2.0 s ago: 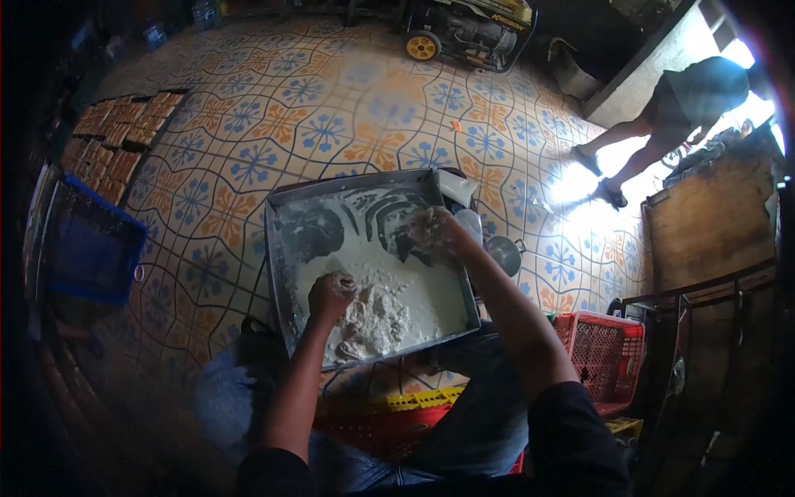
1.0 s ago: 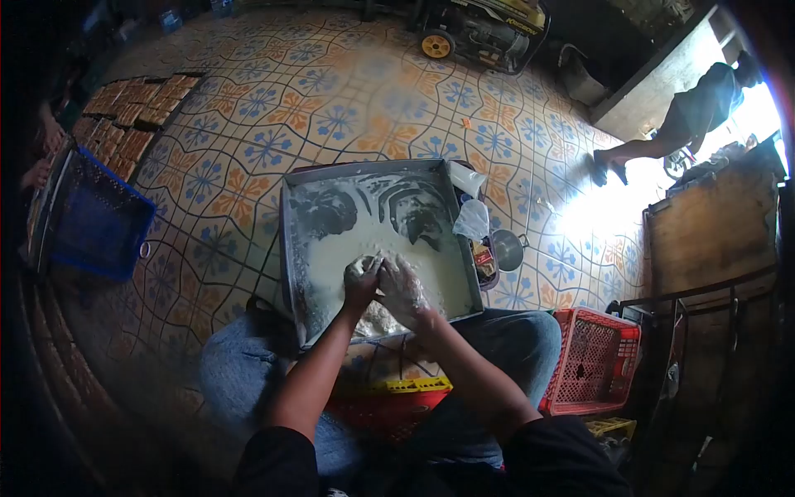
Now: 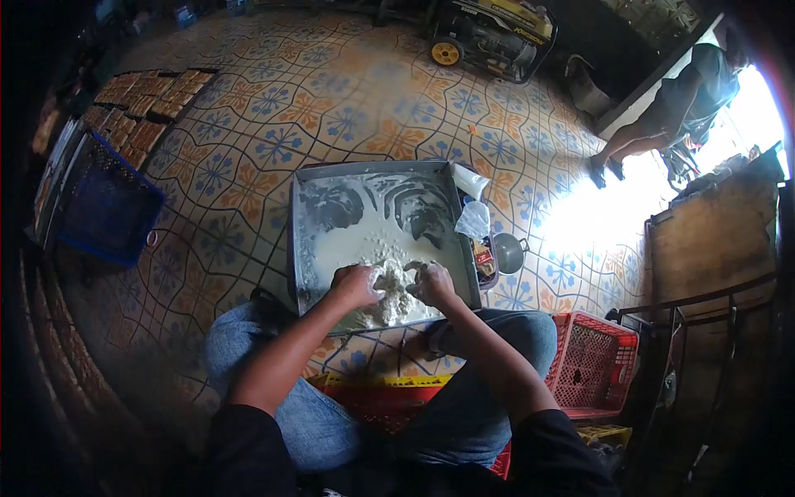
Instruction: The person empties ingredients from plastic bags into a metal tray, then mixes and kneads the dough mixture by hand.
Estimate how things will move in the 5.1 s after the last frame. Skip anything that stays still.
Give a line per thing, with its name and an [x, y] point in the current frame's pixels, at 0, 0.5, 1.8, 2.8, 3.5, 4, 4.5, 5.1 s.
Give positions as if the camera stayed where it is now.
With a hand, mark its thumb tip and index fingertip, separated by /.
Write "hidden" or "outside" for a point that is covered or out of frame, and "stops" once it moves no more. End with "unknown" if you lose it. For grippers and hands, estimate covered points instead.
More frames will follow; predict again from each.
plastic bag of white powder: [470, 180] [470, 180] [467, 185] [425, 251] [423, 179] [416, 175] [427, 202] [430, 322]
left hand: [383, 295]/[375, 275] [383, 290]/[374, 273] [385, 273]/[382, 257] [356, 256]/[351, 237] [359, 249]/[355, 235] [356, 251]/[351, 235] [360, 256]/[356, 240] [357, 260]/[353, 245]
right hand: [407, 288]/[411, 271] [412, 287]/[415, 267] [490, 180]/[485, 182] [443, 222]/[434, 217] [422, 166]/[430, 156] [410, 188]/[429, 174] [441, 222]/[445, 191] [488, 298]/[485, 255]

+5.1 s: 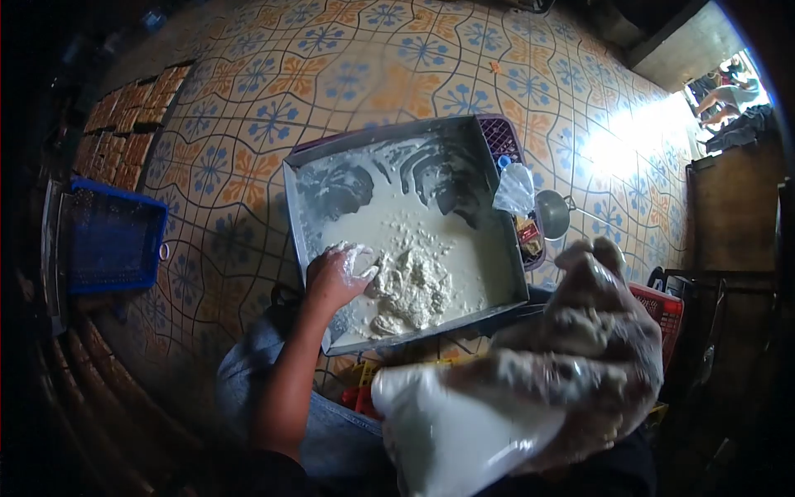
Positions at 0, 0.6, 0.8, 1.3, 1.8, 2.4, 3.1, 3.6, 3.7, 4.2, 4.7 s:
plastic bag of white powder: [462, 429] [450, 472] [449, 470] [456, 426] [470, 233] [466, 241] [426, 261] [438, 254] [444, 258] [452, 284] [453, 289]
left hand: [371, 271]/[363, 251] [372, 270]/[367, 249] [374, 266]/[365, 250] [373, 268]/[366, 247] [359, 265]/[355, 244] [365, 270]/[358, 247] [412, 286]/[408, 265] [408, 277]/[404, 260] [406, 276]/[405, 257] [405, 292]/[415, 278] [406, 304]/[413, 289]
right hand: [544, 361]/[545, 307] [542, 399]/[547, 341] [535, 407]/[536, 345] [515, 418]/[468, 348] [492, 241]/[484, 211] [475, 258]/[468, 227] [449, 261]/[441, 249] [458, 269]/[465, 252] [457, 263]/[467, 246] [455, 288]/[454, 278] [463, 285]/[455, 290]

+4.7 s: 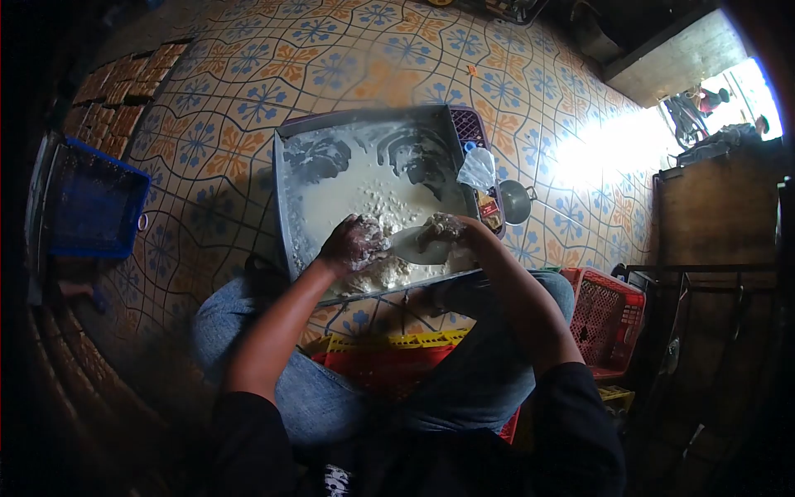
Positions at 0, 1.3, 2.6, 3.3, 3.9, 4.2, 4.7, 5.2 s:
plastic bag of white powder: [419, 246] [390, 246] [408, 237] [404, 222] [407, 218] [411, 214] [423, 196] [437, 200]
left hand: [376, 257]/[383, 243] [371, 231]/[373, 218] [392, 232]/[385, 216] [379, 230]/[376, 207] [377, 226]/[374, 206] [396, 214]/[390, 197] [406, 210]/[404, 195] [415, 212]/[409, 201]
right hand: [428, 244]/[421, 248] [398, 263]/[386, 228] [427, 252]/[401, 238] [413, 227]/[397, 206] [407, 215]/[406, 204] [412, 204]/[407, 200] [436, 184]/[428, 178] [449, 195]/[440, 186]

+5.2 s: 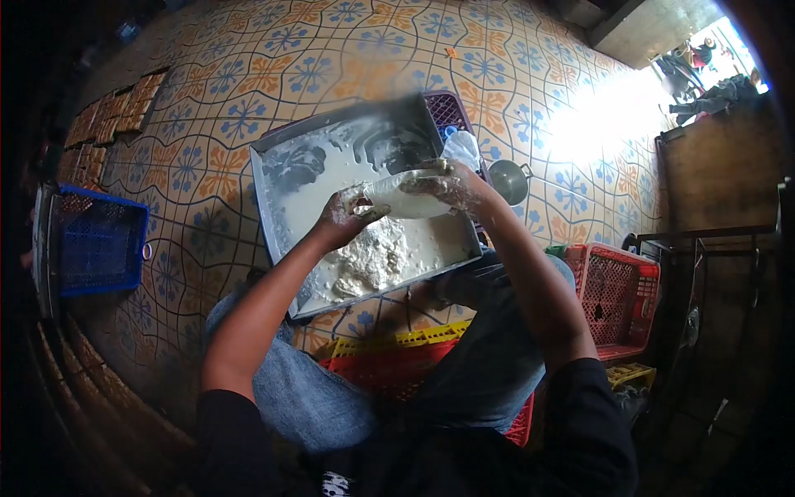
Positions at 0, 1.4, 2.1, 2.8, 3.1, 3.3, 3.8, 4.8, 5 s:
plastic bag of white powder: [407, 196] [437, 98] [448, 112] stops
left hand: [385, 211]/[381, 201] [352, 222]/[357, 192] [352, 244]/[349, 214] [355, 263]/[349, 226] [350, 261]/[352, 234] [341, 248]/[346, 229] [357, 274]/[354, 236] [341, 264]/[335, 242] [352, 273]/[350, 253]
right hand: [415, 190]/[407, 181] [442, 112]/[440, 104] [372, 223]/[371, 195] [382, 235]/[383, 212] [370, 248]/[368, 237] [374, 236]/[375, 226] [380, 247]/[384, 237] [379, 257]/[376, 239] [371, 267]/[370, 258]

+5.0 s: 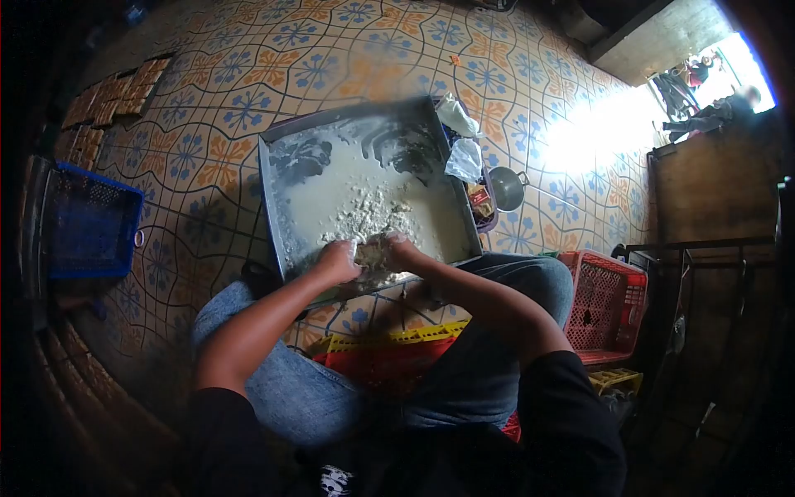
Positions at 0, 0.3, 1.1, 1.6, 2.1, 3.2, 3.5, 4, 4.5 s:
lumpy white dough: [374, 258] [378, 256] [373, 252] [371, 250] [372, 255] [376, 254] [379, 242] [376, 249] [371, 253]
left hand: [357, 266]/[355, 247] [357, 250]/[359, 226] [355, 261]/[353, 246] [345, 221]/[343, 205] [354, 250]/[349, 229] [355, 242]/[353, 225] [354, 221]/[353, 202] [356, 239]/[352, 229] [352, 243]/[352, 220]
right hand: [373, 262]/[372, 254] [390, 234]/[391, 228] [381, 257]/[382, 250] [383, 240]/[387, 229] [371, 241]/[373, 238] [376, 230]/[379, 223] [384, 196]/[390, 191] [375, 229]/[374, 224] [369, 230]/[369, 226]

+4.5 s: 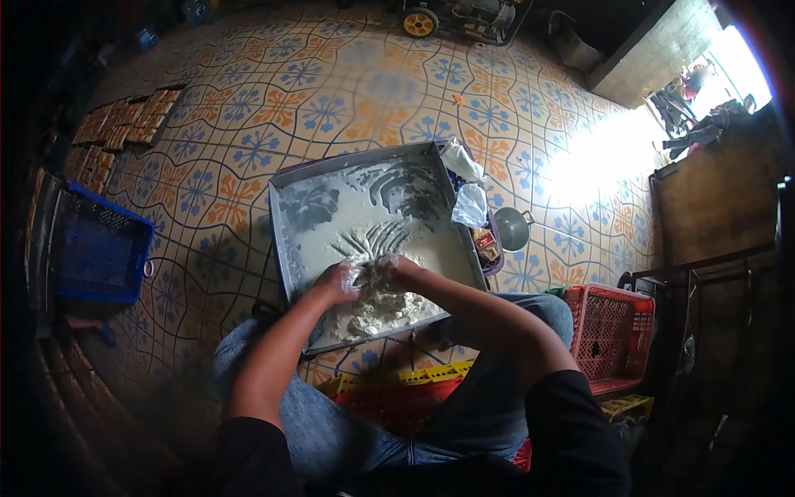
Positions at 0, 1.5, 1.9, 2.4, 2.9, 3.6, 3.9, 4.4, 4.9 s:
lumpy white dough: [380, 301] [397, 292] [394, 296] [386, 301] [392, 298] [390, 298] [383, 301] [385, 297] [388, 292]
left hand: [361, 290]/[361, 267] [376, 309]/[370, 282] [371, 299]/[370, 282] [360, 295]/[354, 275] [372, 311]/[372, 294] [364, 307]/[358, 280] [370, 315]/[364, 291] [363, 295]/[363, 267] [367, 297]/[362, 262]
right hand: [378, 277]/[378, 273] [400, 297]/[403, 278] [395, 276]/[393, 262] [402, 296]/[392, 279] [392, 300]/[390, 287] [415, 277]/[411, 266] [395, 307]/[390, 298] [402, 281]/[403, 272] [393, 290]/[389, 267]

